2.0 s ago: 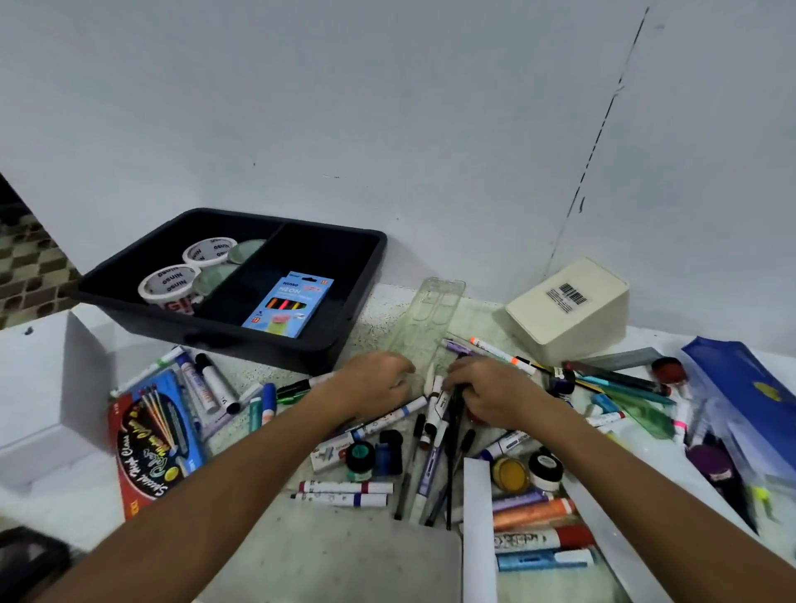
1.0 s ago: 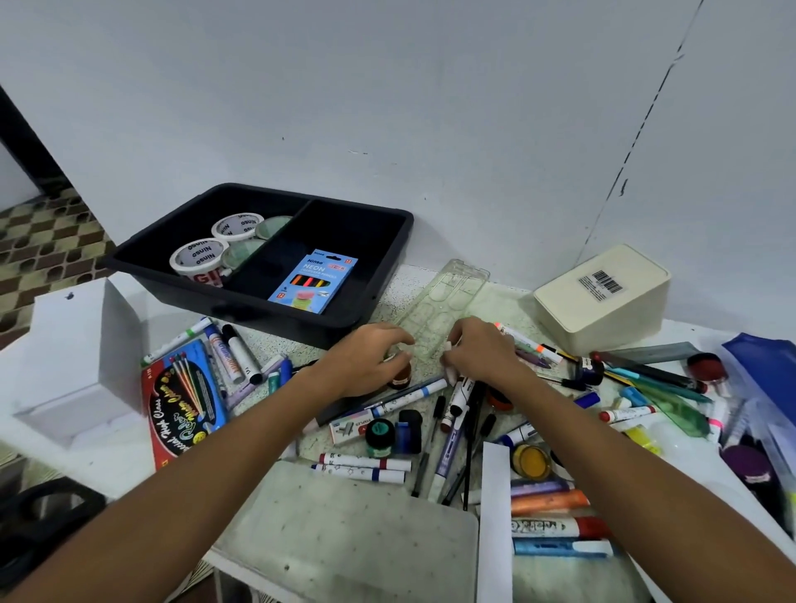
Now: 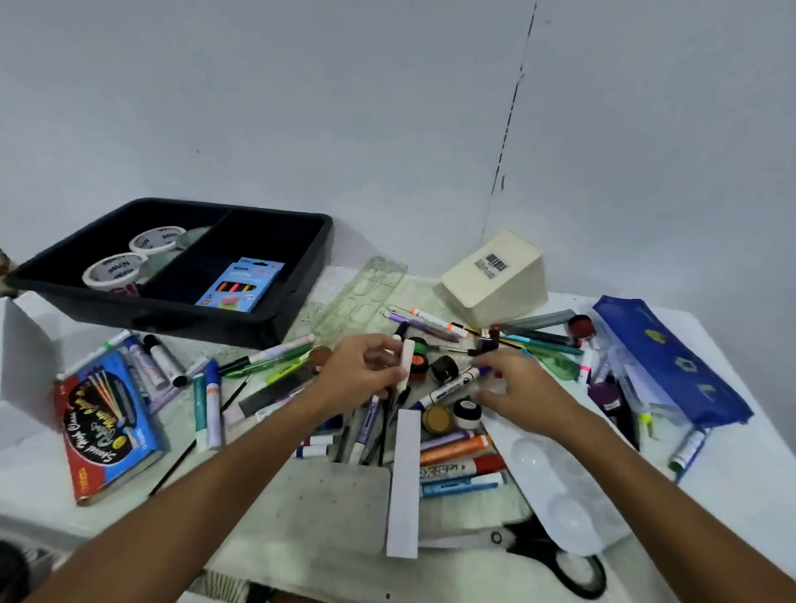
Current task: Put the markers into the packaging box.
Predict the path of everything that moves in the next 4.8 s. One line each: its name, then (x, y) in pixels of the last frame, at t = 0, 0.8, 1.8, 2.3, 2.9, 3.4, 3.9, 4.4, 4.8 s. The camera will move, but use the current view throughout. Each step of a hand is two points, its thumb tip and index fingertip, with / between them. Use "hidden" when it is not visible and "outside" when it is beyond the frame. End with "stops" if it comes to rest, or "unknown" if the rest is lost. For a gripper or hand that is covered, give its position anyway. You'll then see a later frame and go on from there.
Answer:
white paint tube with white cap: (405, 362) (463, 377) (479, 349) (490, 343) (496, 342) (538, 328) (514, 314) (521, 319) (518, 319)
white paint palette: (555, 470) (577, 469) (523, 447) (526, 438) stops
blue pencil pouch: (669, 361) (669, 361) (669, 361) (669, 361) (659, 347) (652, 360) (680, 349) (653, 361) (651, 362)
yellow paint jar: (519, 395) (519, 395) (475, 383) stops
red paint jar: (581, 327) (581, 327) (581, 327) (581, 327) (581, 327) (581, 327) (541, 333) (551, 350) (551, 350)
left hand: (403, 372)/(406, 350) (463, 385)/(467, 368) (478, 362)/(482, 343) (486, 355)/(493, 331) (492, 355)/(499, 327) (533, 338)/(537, 311) (511, 321)/(515, 298) (518, 327)/(519, 303) (517, 328)/(519, 303)
right hand: (471, 395)/(469, 365) (510, 437)/(500, 399) (499, 389)/(487, 359) (591, 367)/(583, 343) (634, 361)/(647, 330) (588, 332)/(584, 304) (542, 344)/(538, 320) (592, 356)/(583, 317) (596, 357)/(586, 324)

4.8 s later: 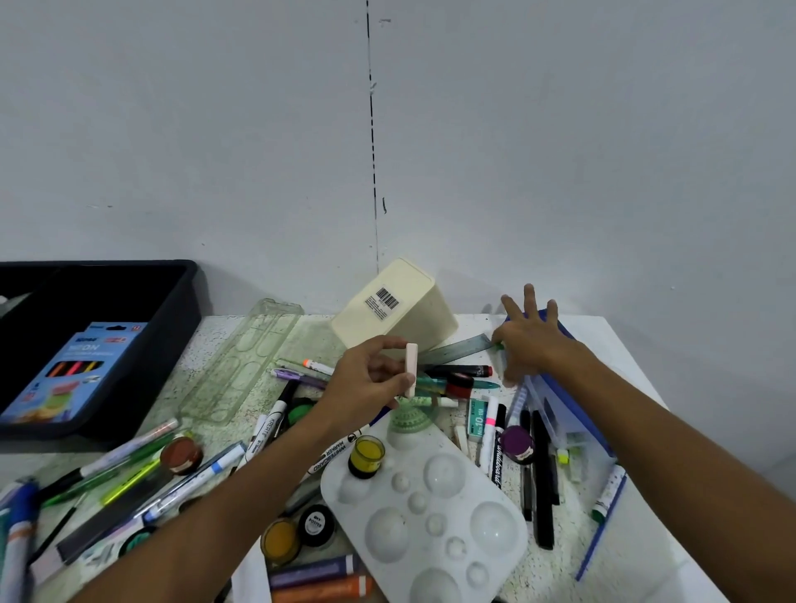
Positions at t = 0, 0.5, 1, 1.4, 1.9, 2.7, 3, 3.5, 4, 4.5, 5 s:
white paint tube with white cap: (410, 367) (435, 378) (648, 556) outside outside outside outside hidden hidden hidden hidden
white paint tube with green cap: hidden (507, 337) (697, 542) outside outside outside outside hidden hidden hidden hidden
blue pencil pouch: (562, 385) (557, 360) stops
left hand: (410, 377)/(410, 346) (433, 388)/(436, 347) (650, 577)/(643, 537) outside outside outside outside/(546, 549) outside/(253, 559) outside outside outside
right hand: (509, 384)/(497, 346) (501, 340)/(486, 349) (694, 538)/(686, 527) outside outside outside (627, 568)/(604, 534) (343, 573)/(319, 534) outside outside outside

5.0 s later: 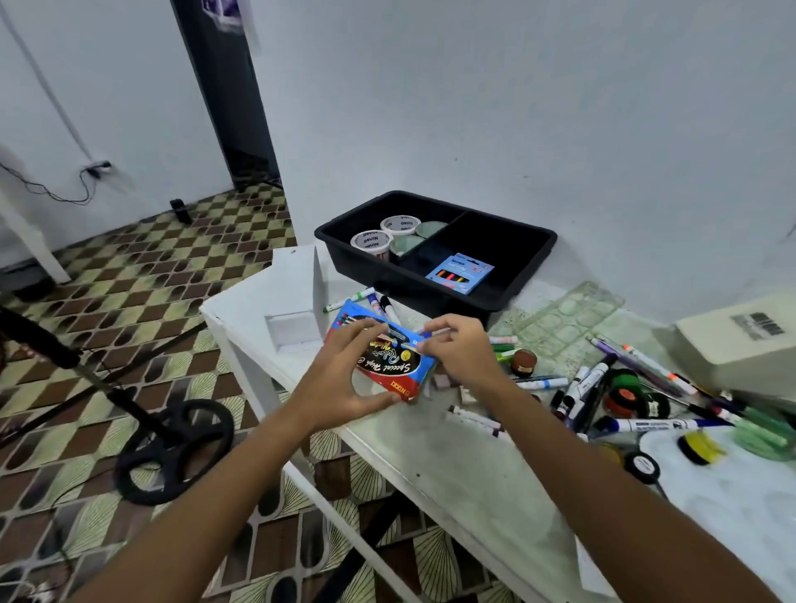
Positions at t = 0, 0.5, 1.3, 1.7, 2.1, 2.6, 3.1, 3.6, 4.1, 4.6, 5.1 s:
red and blue watercolour box: (379, 351) (622, 495) outside outside outside outside outside outside outside (670, 497) (473, 257)
left hand: (402, 393)/(386, 324) outside/(718, 481) outside outside outside outside outside outside outside (773, 500)/(719, 440) (462, 267)/(482, 227)
right hand: (419, 346)/(426, 336) outside/(794, 516) outside outside outside outside outside outside outside outside (546, 229)/(544, 221)

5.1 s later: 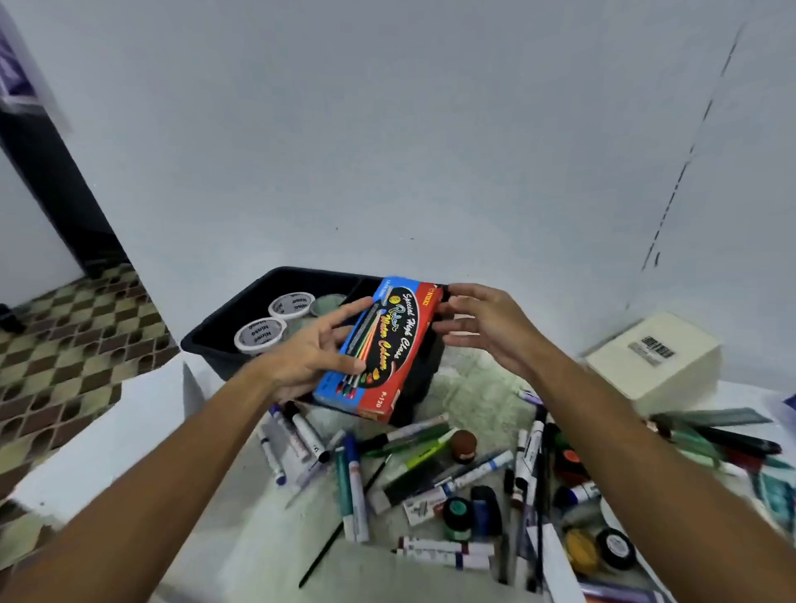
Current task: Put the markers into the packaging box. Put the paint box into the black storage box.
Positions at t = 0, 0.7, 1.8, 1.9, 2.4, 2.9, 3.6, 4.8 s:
red and blue watercolour box: (379, 347) (405, 357) stops
clear plastic container: (417, 581) (417, 581) (417, 581) (417, 581) (417, 581) (417, 581) outside outside
left hand: (369, 378)/(380, 312) (392, 378)/(401, 330) (404, 364)/(400, 342) (411, 374)/(406, 351) outside/(420, 565) outside/(401, 563) outside/(392, 545) (465, 534)/(467, 479)
right hand: (448, 304)/(443, 292) (423, 351)/(424, 333) (444, 388)/(438, 361) (453, 411)/(446, 381) outside/(456, 597) outside/(439, 590) (464, 598)/(449, 601) (587, 545)/(585, 501)

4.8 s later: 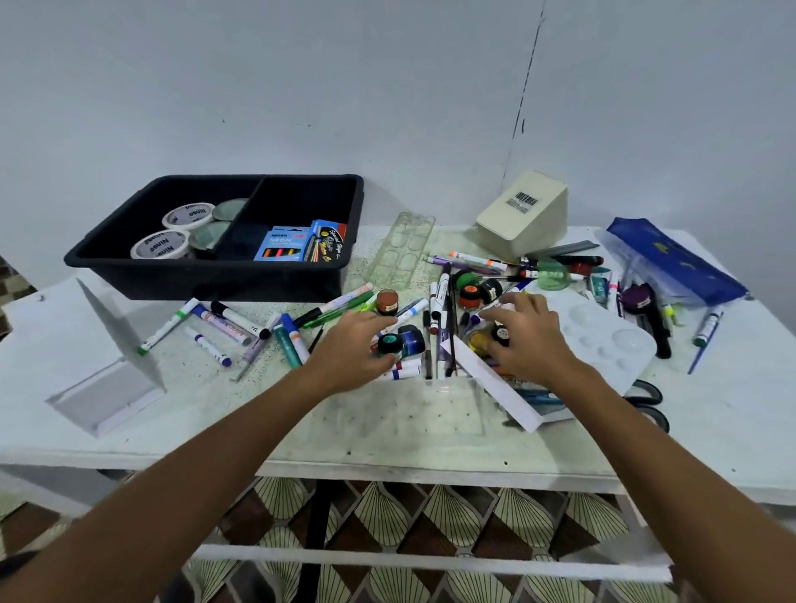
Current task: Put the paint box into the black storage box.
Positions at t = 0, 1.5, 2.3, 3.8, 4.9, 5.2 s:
teal paint jar: (389, 343) (319, 400) (317, 394) hidden (324, 396) (324, 396)
ochre paint jar: (481, 341) (356, 395) (352, 396) hidden (350, 400) (350, 400)
blue paint jar: (412, 341) (412, 341) (412, 341) (380, 390) (380, 399) (380, 399)
white paint jar with black lid: (501, 334) (501, 334) (501, 334) (413, 382) (409, 396) (409, 396)
left hand: (399, 352)/(394, 317) (330, 411)/(333, 379) (342, 388)/(345, 363) (383, 399)/(396, 375) (393, 333)/(391, 309) (397, 311)/(388, 271)
right hand: (485, 337)/(482, 311) (349, 410)/(341, 381) (358, 391)/(355, 376) (410, 392)/(397, 367) (448, 337)/(444, 330) (526, 295)/(553, 279)

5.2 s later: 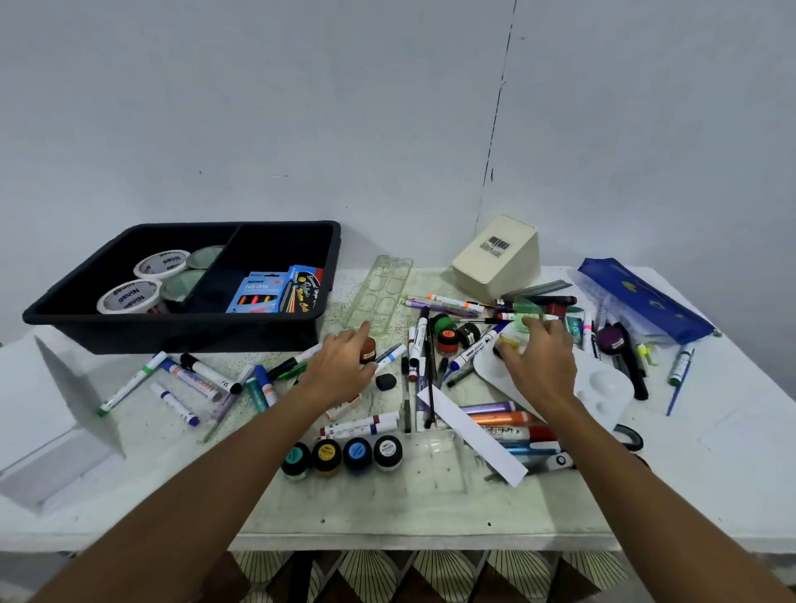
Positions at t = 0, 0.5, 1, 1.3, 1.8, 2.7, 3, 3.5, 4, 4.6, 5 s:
brown paint jar: (367, 349) (373, 348) (408, 412) (419, 449) stops
yellow paint jar: (506, 346) (493, 339) (452, 401) (456, 439) (448, 443) stops
orange paint jar: (448, 341) (448, 341) (448, 341) (448, 341) (448, 341) (448, 341) (445, 338) (438, 331) (326, 417) (283, 478) (289, 477)
purple paint jar: (611, 338) (611, 338) (611, 338) (611, 338) (611, 338) (606, 343) (607, 340) (570, 330) (404, 399) (324, 473) (322, 483)
left hand: (374, 358)/(365, 318) (371, 350)/(371, 338) (415, 430)/(415, 403) (425, 469)/(422, 436) (424, 462)/(424, 429) (451, 352)/(441, 329) (455, 344)/(447, 322) (445, 340)/(440, 312) (336, 432)/(335, 401) (284, 496)/(297, 455) (289, 500)/(301, 455)
right hand: (502, 339)/(528, 322) (484, 346)/(499, 331) (453, 416)/(435, 390) (456, 456)/(452, 432) (444, 453)/(435, 424) (594, 355)/(589, 348) (595, 349)/(604, 334) (563, 339)/(569, 316) (390, 423)/(380, 382) (318, 487)/(300, 452) (311, 498)/(300, 468)

